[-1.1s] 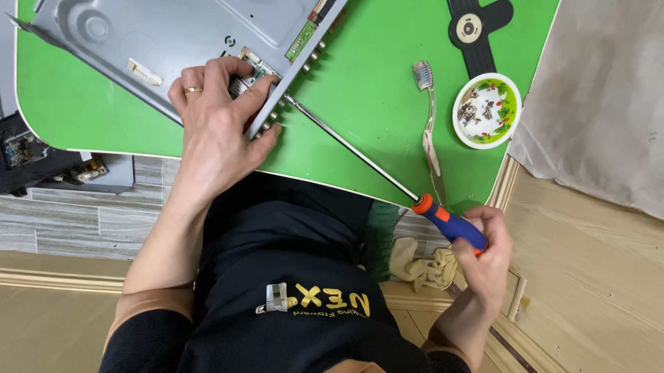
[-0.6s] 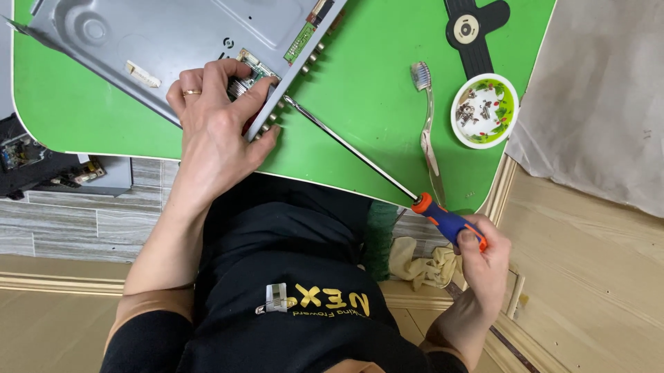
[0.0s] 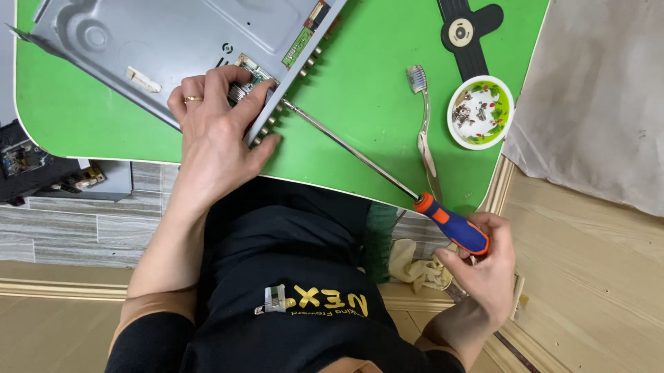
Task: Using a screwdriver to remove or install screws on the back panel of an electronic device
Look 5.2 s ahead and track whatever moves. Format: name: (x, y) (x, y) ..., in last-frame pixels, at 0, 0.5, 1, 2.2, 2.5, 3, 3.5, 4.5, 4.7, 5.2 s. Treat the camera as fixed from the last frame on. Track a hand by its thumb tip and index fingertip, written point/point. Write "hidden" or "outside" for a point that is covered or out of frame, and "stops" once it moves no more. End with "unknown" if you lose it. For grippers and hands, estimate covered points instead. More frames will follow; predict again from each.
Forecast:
blue and orange screwdriver: (418, 199) (417, 201) (401, 206) (406, 202) (410, 203) (494, 232) (600, 344) (512, 98) (509, 97) (502, 100)
small metal screw: (284, 102) (284, 101) (284, 99) (282, 100) (282, 100) (395, 167) (483, 220) hidden hidden hidden
left hand: (274, 141)/(271, 82) (269, 166)/(266, 77) (245, 174)/(259, 98) (244, 169)/(261, 101) (244, 167)/(260, 103) (266, 194)/(257, 90) (278, 140)/(269, 122) (303, 144)/(296, 132) (302, 143)/(293, 130) (307, 146)/(298, 133)
right hand: (438, 249)/(472, 222) (443, 247)/(469, 221) (418, 255)/(445, 227) (449, 238)/(445, 223) (453, 235)/(442, 222) (547, 296)/(527, 262) outside (494, 104)/(502, 93) (504, 112)/(506, 97) (498, 103)/(502, 94)

